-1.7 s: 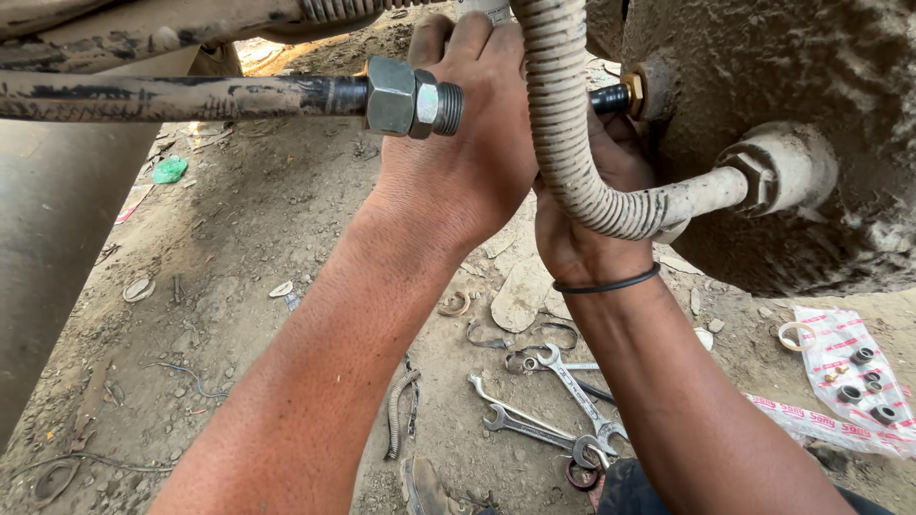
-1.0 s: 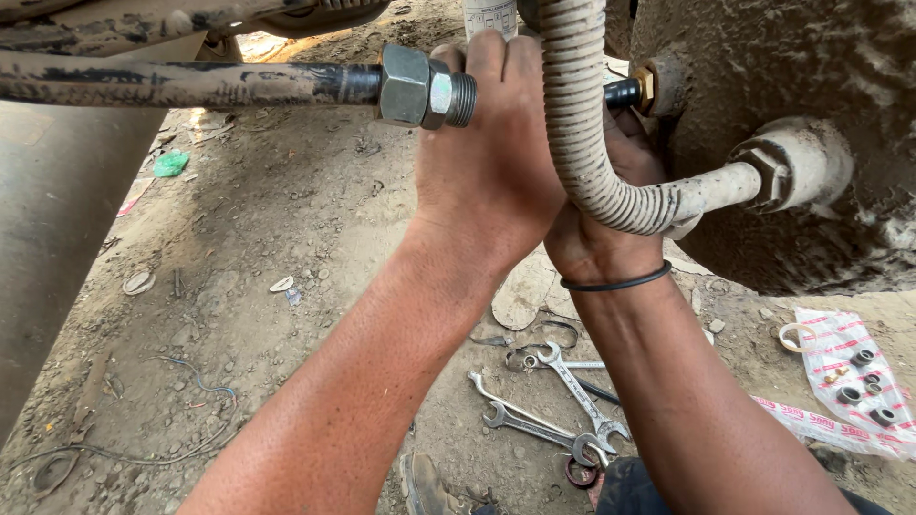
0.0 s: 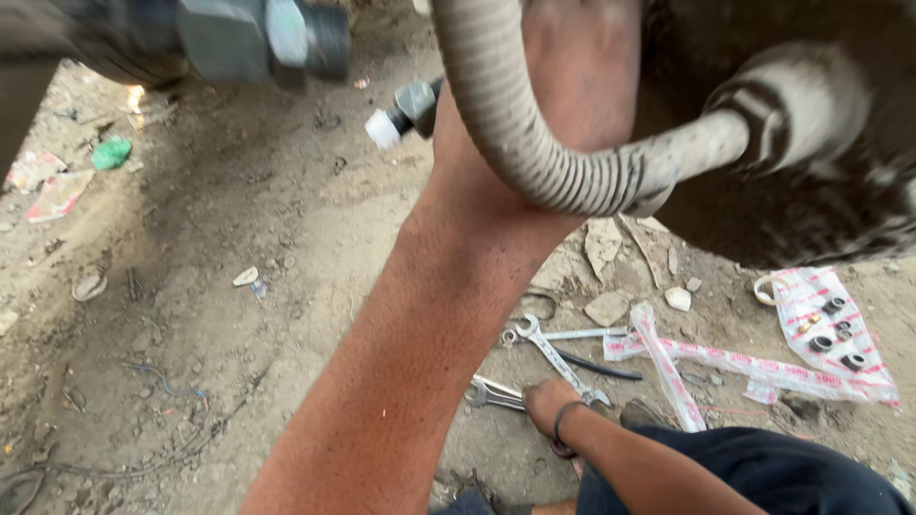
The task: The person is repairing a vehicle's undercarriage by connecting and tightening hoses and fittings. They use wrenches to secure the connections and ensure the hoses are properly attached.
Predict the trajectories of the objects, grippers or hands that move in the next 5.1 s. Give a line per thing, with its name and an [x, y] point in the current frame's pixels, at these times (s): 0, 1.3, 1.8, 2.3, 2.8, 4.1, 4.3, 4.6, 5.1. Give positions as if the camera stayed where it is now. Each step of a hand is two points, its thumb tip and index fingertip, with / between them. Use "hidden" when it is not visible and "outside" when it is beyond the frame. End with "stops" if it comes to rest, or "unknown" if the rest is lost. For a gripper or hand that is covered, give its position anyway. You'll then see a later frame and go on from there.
short black hose with steel nut: [426, 103] hidden hidden hidden [416, 73] stops
darker steel open-ended wrench: [515, 403] [605, 104] [605, 101] [604, 118] hidden [605, 95] [603, 94] [599, 93] [611, 106]
left hand: [693, 64]/outside [576, 54]/[569, 70] [559, 71]/[562, 43] [565, 63]/[561, 40] [564, 70]/outside [588, 85]/[562, 57] [573, 62]/[564, 53] [604, 82]/[571, 14] [628, 111]/[581, 20]
right hand: [530, 405]/[528, 399] [538, 159]/[539, 175] [520, 171]/[517, 178] [559, 212]/[553, 234] [483, 100]/[485, 132] [552, 200]/[555, 166] [506, 111]/[513, 67] [522, 188]/[531, 149] [560, 217]/[555, 232]

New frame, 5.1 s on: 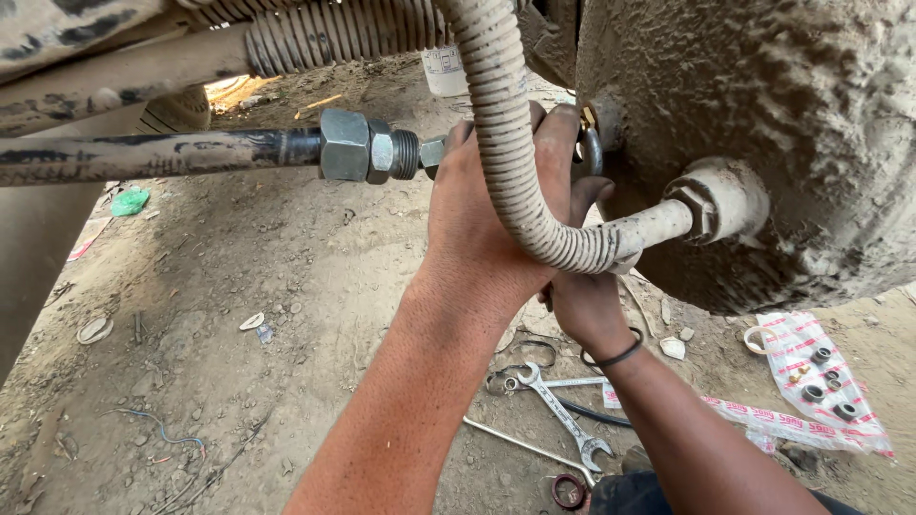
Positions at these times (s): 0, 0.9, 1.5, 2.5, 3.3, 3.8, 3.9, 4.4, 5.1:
darker steel open-ended wrench: [588, 179] [590, 176] [591, 174] [604, 189] [595, 191] [596, 187] [596, 185] [598, 148] [599, 148]
left hand: [599, 187]/[560, 123] [569, 150]/[566, 135] [592, 185]/[564, 136] [608, 173]/[573, 127] [582, 168]/[568, 132] [585, 166]/[571, 132] [584, 157]/[569, 131] [599, 149]/[565, 149] [582, 146]/[568, 144]
right hand: [552, 267]/[548, 281] [485, 166]/[505, 129] [554, 268]/[553, 279] [537, 255]/[541, 225] [562, 261]/[556, 287] [568, 274]/[559, 295] [566, 278]/[558, 304] [523, 257]/[526, 240] [508, 243]/[511, 228]

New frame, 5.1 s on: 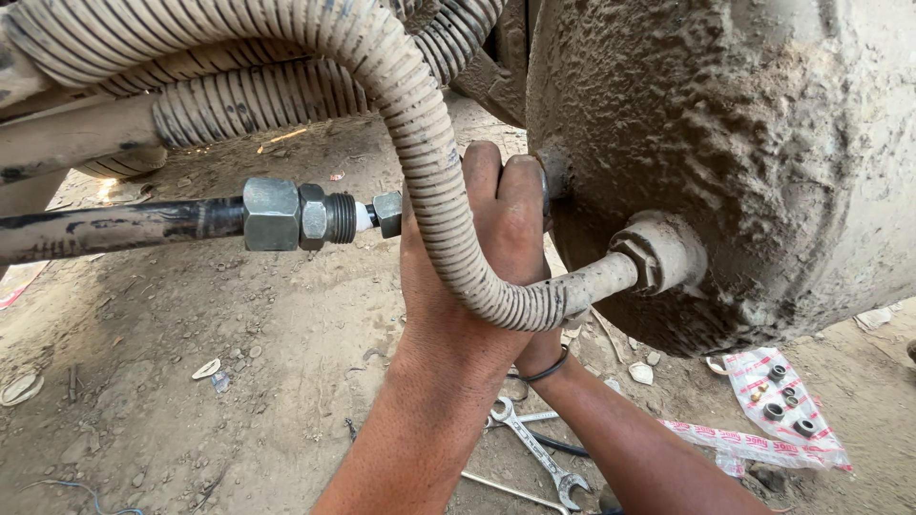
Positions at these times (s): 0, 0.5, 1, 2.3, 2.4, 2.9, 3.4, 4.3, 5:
short black hose with steel nut: [391, 213] [393, 213] [391, 213] [442, 220] [442, 220] [447, 219] [449, 219] [447, 210] [453, 208]
long dusty hose with steel union fitting: [165, 222] [165, 222] [165, 222] [95, 202] [115, 195] [147, 213] [154, 218] [163, 223] [164, 218]
darker steel open-ended wrench: [544, 207] hidden hidden outside stops
left hand: [529, 203]/[516, 201] [523, 201]/[517, 198] [521, 201]/[516, 197] [247, 201]/[230, 174] [261, 176]/[236, 153] [270, 195]/[269, 152] [272, 208]/[270, 167] [269, 218]/[267, 183] [251, 229]/[259, 197]
right hand: [470, 284]/[472, 269] [461, 278]/[464, 263] [457, 274]/[460, 260] [463, 471]/[456, 444] [436, 390]/[430, 396] [449, 188]/[429, 221] [454, 189]/[430, 223] [460, 185]/[430, 210] [466, 175]/[432, 196]

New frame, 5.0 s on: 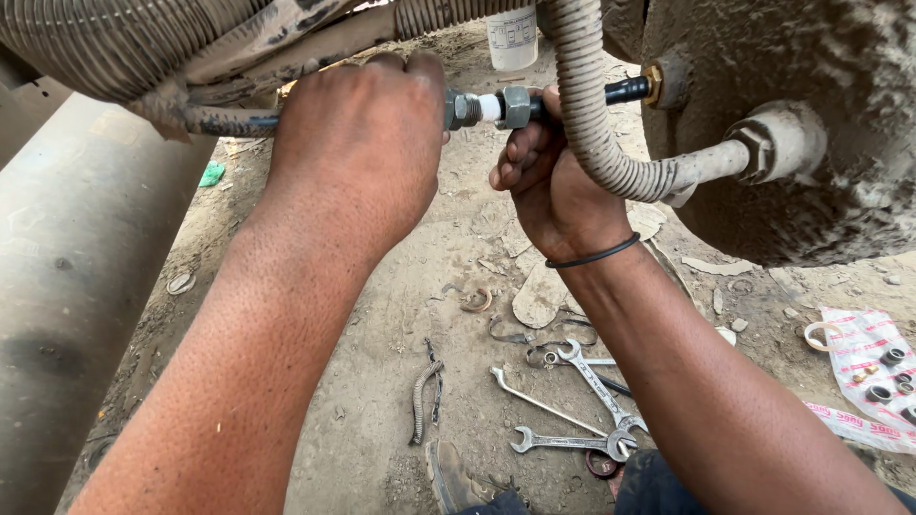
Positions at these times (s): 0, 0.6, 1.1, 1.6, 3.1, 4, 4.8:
left hand: [391, 120]/[396, 97] [397, 116]/[405, 84] [409, 104]/[404, 106] [409, 59]/[414, 90] [410, 63]/[410, 112] [415, 59]/[414, 108] [419, 62]/[415, 109]
right hand: [561, 86]/[529, 104] [561, 82]/[525, 93] [555, 92]/[531, 109] [558, 88]/[523, 114] [513, 99]/[494, 103] [509, 65]/[502, 128] [498, 55]/[499, 118]

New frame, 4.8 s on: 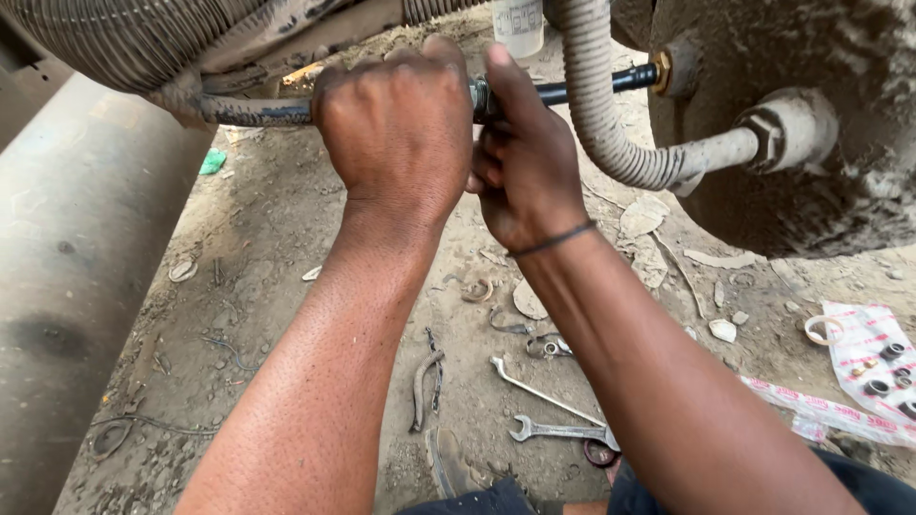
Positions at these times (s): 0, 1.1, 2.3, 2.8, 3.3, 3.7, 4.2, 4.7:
short black hose with steel nut: [555, 93] [564, 76] [546, 71] stops
long dusty hose with steel union fitting: [329, 110] [322, 88] hidden [308, 78] stops
darker steel open-ended wrench: [567, 431] [567, 431] [567, 431] [567, 431] [567, 431] [567, 431] [537, 403] [550, 401]
bright silver open-ended wrench: [588, 380] [588, 380] [588, 380] [585, 358] [571, 334] [466, 357] [477, 276] hidden
left hand: [420, 51]/[416, 99] [428, 75]/[416, 98] [425, 66]/[428, 96] [540, 354]/[530, 352] [560, 388]/[555, 390] [486, 359]/[497, 366] [511, 322]/[522, 312] [492, 232]/[487, 226]
right hand: [498, 45]/[499, 109] [462, 71]/[476, 69] [509, 317]/[495, 300] [583, 385]/[585, 386] [568, 357]/[585, 347] [515, 395]/[522, 403] [539, 411]/[543, 408] [553, 405]/[554, 398]

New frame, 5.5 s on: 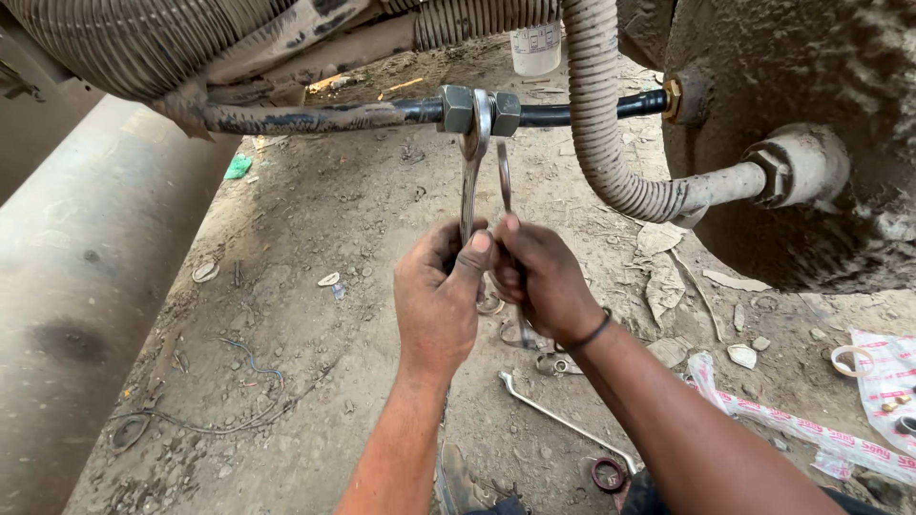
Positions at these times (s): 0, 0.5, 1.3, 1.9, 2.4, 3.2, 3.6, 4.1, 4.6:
darker steel open-ended wrench: [511, 236] [499, 208] [552, 354] [542, 320] [524, 286] [487, 189] [540, 259] [475, 196] [494, 218]
bright silver open-ended wrench: [468, 200] [465, 200] [472, 189] [462, 190] [461, 190] [458, 186] [444, 186] stops
left hand: [487, 236]/[488, 227] [483, 236]/[477, 215] [493, 231]/[486, 214] [479, 227]/[474, 208] [477, 224]/[472, 208] [471, 222]/[474, 208] [456, 204]/[443, 190] [468, 218]/[459, 201] [458, 212]/[449, 195]
right hand: [511, 224]/[494, 261] [516, 185]/[479, 230] [540, 332]/[548, 349] [604, 325]/[538, 309] [540, 303]/[526, 296] [514, 171]/[478, 220] [548, 254]/[540, 280] [464, 204]/[457, 224] [477, 216]/[486, 251]

